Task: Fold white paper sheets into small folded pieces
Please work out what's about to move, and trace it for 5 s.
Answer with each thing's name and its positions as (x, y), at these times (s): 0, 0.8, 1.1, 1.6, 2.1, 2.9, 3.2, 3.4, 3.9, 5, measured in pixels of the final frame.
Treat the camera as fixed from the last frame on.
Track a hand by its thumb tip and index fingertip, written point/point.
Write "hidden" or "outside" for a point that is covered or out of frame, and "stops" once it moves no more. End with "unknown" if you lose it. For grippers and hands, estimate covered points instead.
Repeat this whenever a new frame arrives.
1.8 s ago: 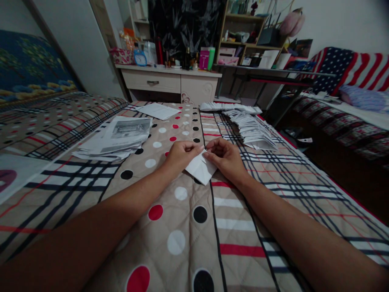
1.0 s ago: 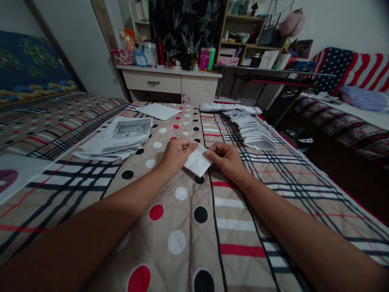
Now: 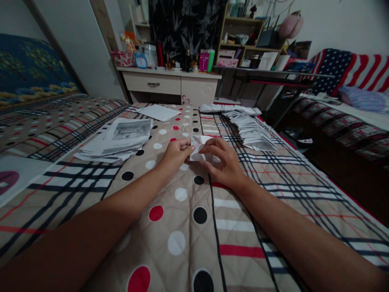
white folded paper piece: (199, 148) (205, 160) (205, 159) (205, 160) (205, 164) (202, 164) (201, 164) (200, 163) (199, 162) (205, 157)
left hand: (202, 148)/(199, 149) (199, 151)/(202, 143) (202, 151)/(203, 142) (201, 153)/(205, 142) (207, 150)/(210, 148) (205, 156)/(204, 149) (206, 156)/(201, 145) (205, 156)/(200, 145) (197, 150)/(200, 142) (202, 153)/(198, 145)
right hand: (203, 160)/(201, 153) (207, 150)/(210, 149) (208, 149)/(212, 151) (206, 150)/(214, 153) (205, 150)/(214, 155) (206, 151)/(211, 155) (209, 157)/(209, 157) (211, 157)/(209, 156) (209, 158)/(207, 156) (215, 151)/(210, 149)

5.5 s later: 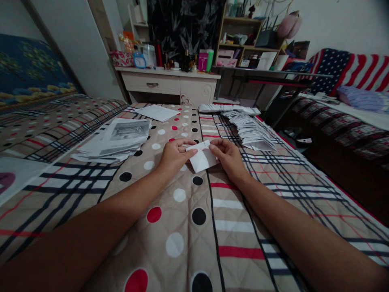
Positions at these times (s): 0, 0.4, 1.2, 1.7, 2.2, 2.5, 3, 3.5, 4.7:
white folded paper piece: (202, 157) (201, 159) (199, 162) (199, 162) (198, 162) (198, 161) (199, 158) (202, 156) (205, 148)
left hand: (199, 151)/(196, 144) (201, 156)/(199, 143) (193, 161)/(194, 158) (188, 161)/(193, 165) (187, 163)/(193, 168) (197, 164)/(192, 164) (198, 166)/(188, 163) (200, 157)/(192, 157) (201, 160)/(197, 156)
right hand: (211, 148)/(211, 145) (206, 152)/(207, 145) (205, 161)/(201, 156) (208, 164)/(203, 166) (212, 168)/(203, 171) (204, 167)/(204, 171) (203, 168)/(201, 149) (203, 159)/(206, 162) (210, 151)/(216, 142)

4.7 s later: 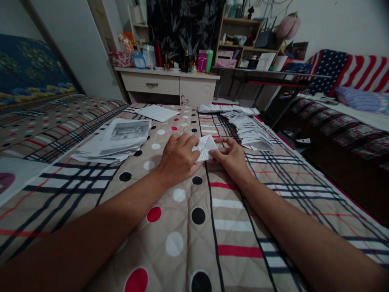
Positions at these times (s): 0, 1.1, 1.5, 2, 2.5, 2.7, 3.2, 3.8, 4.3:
white folded paper piece: (205, 148) (202, 152) (199, 157) (197, 164) (196, 170) stops
left hand: (201, 161)/(197, 156) (204, 156)/(199, 157) (198, 160)/(196, 151) (196, 162)/(195, 157) (190, 165)/(194, 166) (190, 165)/(195, 166) (191, 166)/(196, 167) (193, 165)/(194, 168) (197, 165)/(187, 164)
right hand: (209, 152)/(216, 142) (206, 153)/(204, 149) (204, 154)/(201, 155) (203, 163)/(202, 160) (209, 169)/(201, 172) (210, 169)/(202, 172) (210, 168)/(202, 173) (213, 170)/(202, 176) (211, 168)/(204, 168)

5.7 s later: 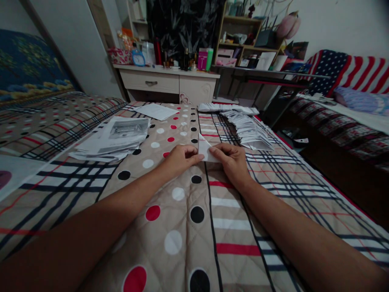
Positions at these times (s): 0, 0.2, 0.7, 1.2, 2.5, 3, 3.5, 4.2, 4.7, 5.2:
white folded paper piece: (206, 151) (205, 151) (209, 168) (209, 157) (201, 153) (201, 159) (192, 166) (195, 155) (196, 150) (196, 157)
left hand: (205, 157)/(198, 163) (201, 157)/(197, 162) (201, 168)/(193, 175) (203, 160)/(196, 169) (205, 159)/(201, 157) (203, 164)/(202, 145) (201, 151)/(196, 156) (198, 146)/(194, 146) (200, 148)/(195, 147) (202, 146)/(200, 146)
right hand: (210, 149)/(210, 156) (208, 149)/(208, 155) (206, 150)/(213, 161) (210, 146)/(210, 155) (208, 151)/(211, 162) (204, 153)/(205, 156) (198, 162)/(207, 171) (198, 162)/(207, 172) (198, 157)/(205, 166) (203, 153)/(204, 154)

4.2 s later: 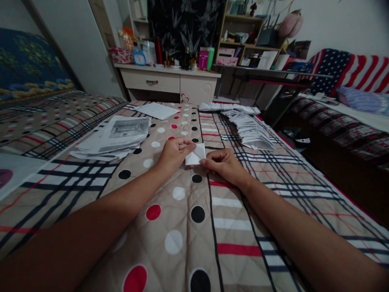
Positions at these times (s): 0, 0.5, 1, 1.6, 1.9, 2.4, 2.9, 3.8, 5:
white folded paper piece: (196, 154) (197, 150) (197, 156) (196, 155) (197, 155) (196, 155) (196, 154) (198, 158) (201, 144)
left hand: (199, 145)/(194, 146) (201, 147)/(196, 146) (202, 145)/(201, 146) (204, 151)/(203, 152) (185, 145)/(189, 146) (191, 162)/(187, 157) (194, 159)/(194, 145) (193, 153)/(185, 157) (202, 146)/(196, 154)
right hand: (199, 161)/(208, 171) (199, 157)/(206, 166) (204, 152)/(205, 153) (208, 156)/(205, 157) (211, 149)/(207, 149) (203, 159)/(207, 159) (206, 161)/(213, 165) (206, 155)/(205, 155) (211, 147)/(216, 145)

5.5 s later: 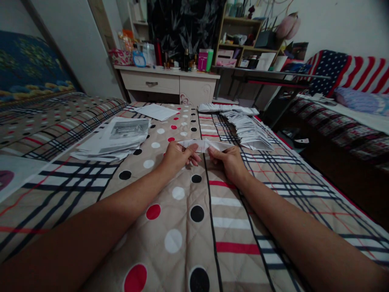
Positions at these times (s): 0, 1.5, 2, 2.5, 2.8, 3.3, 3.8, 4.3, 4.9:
white folded paper piece: (204, 146) (213, 154) (225, 160) (253, 145) (253, 146) (253, 144) (251, 144) (252, 148) (253, 144)
left hand: (202, 143)/(198, 157) (192, 155)/(196, 155) (196, 157)/(200, 157) stops
right hand: (208, 148)/(213, 156) (227, 149)/(224, 151) (240, 154)/(237, 156) (264, 145)/(265, 147) (265, 148)/(266, 151) (260, 146)/(261, 147) (259, 144)/(260, 143) (263, 149)/(264, 152) (260, 144)/(261, 145)

